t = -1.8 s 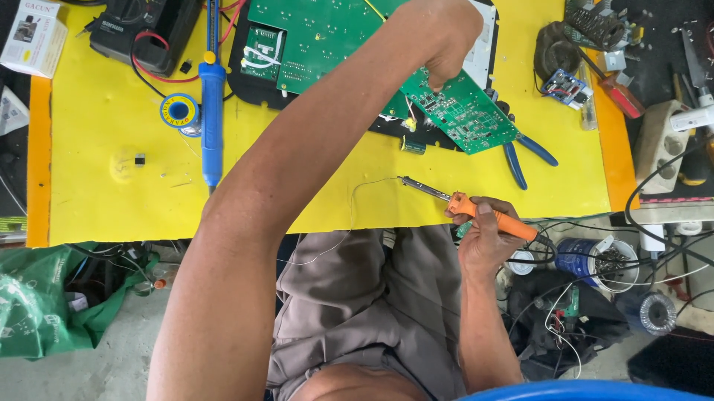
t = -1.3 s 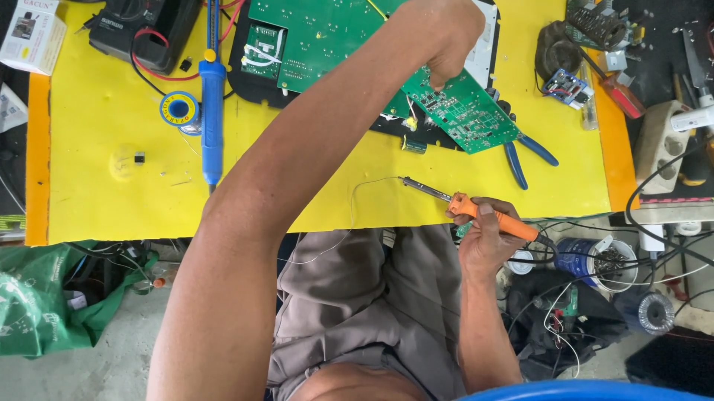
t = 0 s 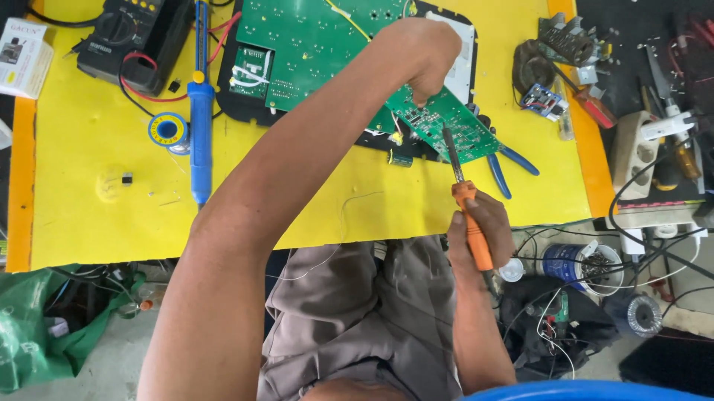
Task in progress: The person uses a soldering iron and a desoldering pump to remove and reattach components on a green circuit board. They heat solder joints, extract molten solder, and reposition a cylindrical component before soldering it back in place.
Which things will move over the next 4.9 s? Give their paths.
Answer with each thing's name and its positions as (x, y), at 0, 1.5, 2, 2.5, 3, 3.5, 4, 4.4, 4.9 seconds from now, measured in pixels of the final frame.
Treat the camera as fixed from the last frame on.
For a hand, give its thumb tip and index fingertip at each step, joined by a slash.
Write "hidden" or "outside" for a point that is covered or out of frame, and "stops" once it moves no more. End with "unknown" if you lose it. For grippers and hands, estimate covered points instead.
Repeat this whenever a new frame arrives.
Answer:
orange soldering iron: (464, 195) (445, 175) (448, 179) (521, 127) (518, 114) (511, 119) (515, 127) (481, 165) (501, 140)
narrow green circuit board: (438, 120) (438, 119) (438, 120) (436, 117) (438, 112) (430, 93) stops
thin solder wire: (341, 237) (341, 237) (341, 237) (341, 237) (341, 237) (341, 237) (341, 237) (290, 268) (335, 191)
left hand: (418, 106)/(426, 71) (418, 106)/(427, 74) (419, 105)/(425, 74) (419, 106)/(423, 73) (429, 60)/(451, 49) (394, 169)/(404, 146) (289, 169)/(286, 161) (367, 190)/(365, 192) (425, 116)/(423, 112)
right hand: (461, 212)/(470, 206) (435, 195)/(444, 185) (438, 199)/(446, 189) (485, 149)/(511, 134) (491, 137)/(509, 120) (484, 142)/(499, 124) (480, 151)/(501, 136) (459, 190)/(475, 178) (490, 160)/(497, 153)

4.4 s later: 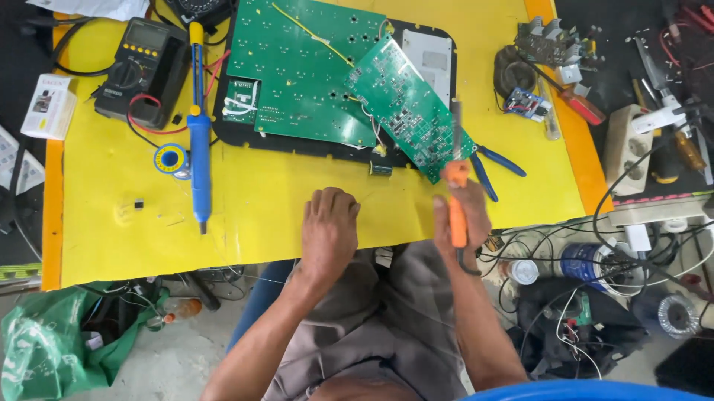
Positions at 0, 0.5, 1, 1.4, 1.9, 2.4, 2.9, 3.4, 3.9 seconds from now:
orange soldering iron: (456, 174) (471, 149) (457, 160) (454, 155) (453, 155) (453, 158) (472, 151) (465, 151) (463, 149)
thin solder wire: (279, 281) (312, 208) (311, 199) (310, 199) (310, 199) (309, 199) stops
left hand: (352, 204)/(351, 206) (398, 132)/(396, 128) (392, 117)/(390, 120) (391, 117)/(391, 119) (392, 115)/(393, 118) (393, 115)/(392, 116) (399, 105)/(398, 107) (399, 109)/(397, 108) (399, 111)/(398, 111)
right hand: (438, 199)/(452, 187) (462, 169)/(469, 162) (468, 171)/(467, 162) (461, 168)/(464, 158) (458, 168)/(462, 158) (461, 170)/(464, 160) (484, 161)/(485, 149) (476, 162)/(478, 150) (474, 162)/(474, 150)

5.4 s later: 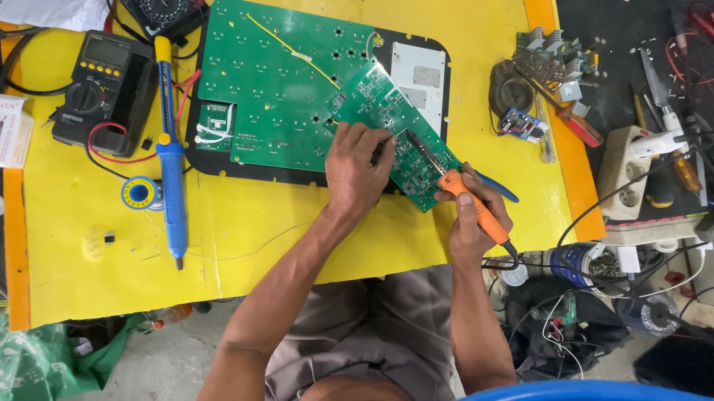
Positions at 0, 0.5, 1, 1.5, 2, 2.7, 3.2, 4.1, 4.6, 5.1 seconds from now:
orange soldering iron: (452, 183) (486, 140) (459, 196) (433, 245) (422, 227) stops
narrow green circuit board: (393, 133) (397, 133) (399, 165) (410, 163) (403, 158) stops
thin solder wire: (290, 228) (299, 182) (287, 240) stops
left hand: (391, 138)/(389, 139) (284, 110)/(237, 70) (363, 143)/(375, 146) (381, 139)/(397, 131) (385, 146)/(407, 121) (385, 141)/(406, 123) (387, 142)/(400, 125) (386, 144)/(404, 122) stops
right hand: (465, 197)/(467, 182) (448, 168)/(472, 138) (443, 206)/(449, 185) (426, 262)/(429, 256) (415, 242)/(417, 230) (415, 241)/(420, 228) stops

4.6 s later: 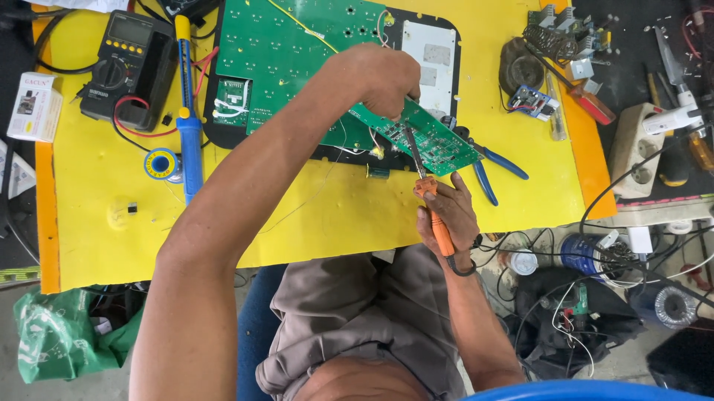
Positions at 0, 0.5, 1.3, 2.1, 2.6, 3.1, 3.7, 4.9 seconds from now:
orange soldering iron: (425, 188) (430, 189) (431, 187) (601, 98) (603, 95) (567, 72) stops
narrow green circuit board: (413, 133) (413, 132) (412, 132) (416, 137) (411, 142) (392, 154) (388, 160) (359, 147)
dark green cylindrical capacitor: (378, 172) (378, 172) (378, 172) (378, 172) (378, 172) (378, 172) (367, 180) (379, 201)
left hand: (395, 113)/(414, 94) (396, 115)/(412, 95) (394, 116)/(411, 95) (391, 120)/(394, 92) (370, 125)/(393, 102) (367, 139)/(376, 108) (355, 145)/(372, 122) (364, 208)/(363, 189)
right hand: (420, 211)/(425, 196) (425, 212)/(430, 197) (427, 208)/(432, 193) (624, 106)/(612, 103) (630, 102)/(620, 109) (532, 143)/(548, 136) (364, 188)/(373, 176) (376, 211)/(382, 197)

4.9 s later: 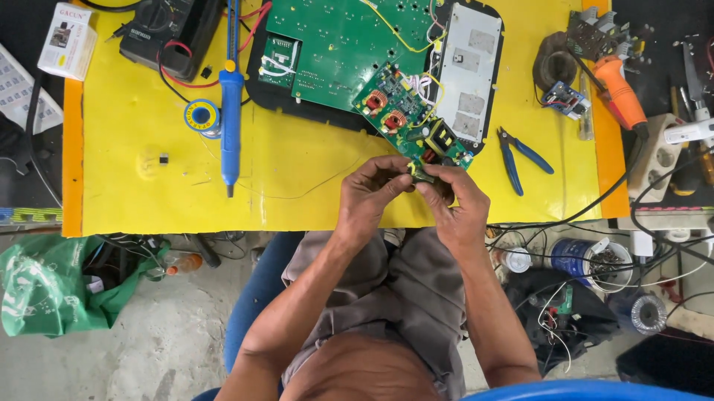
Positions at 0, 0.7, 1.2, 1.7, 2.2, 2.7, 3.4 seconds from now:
dark green cylindrical capacitor: (423, 174) (421, 144) (416, 132) (405, 115) (396, 110) stops
left hand: (408, 179)/(407, 161) (401, 157)/(400, 145) (414, 154)/(413, 143) (400, 140)/(400, 134) (391, 135)/(392, 129) stops
right hand: (419, 183)/(428, 170) (424, 147)/(423, 135) (422, 128)/(418, 121) (410, 113)/(405, 107) (401, 108)/(395, 99) (398, 111)/(395, 104) (403, 105)/(397, 104)

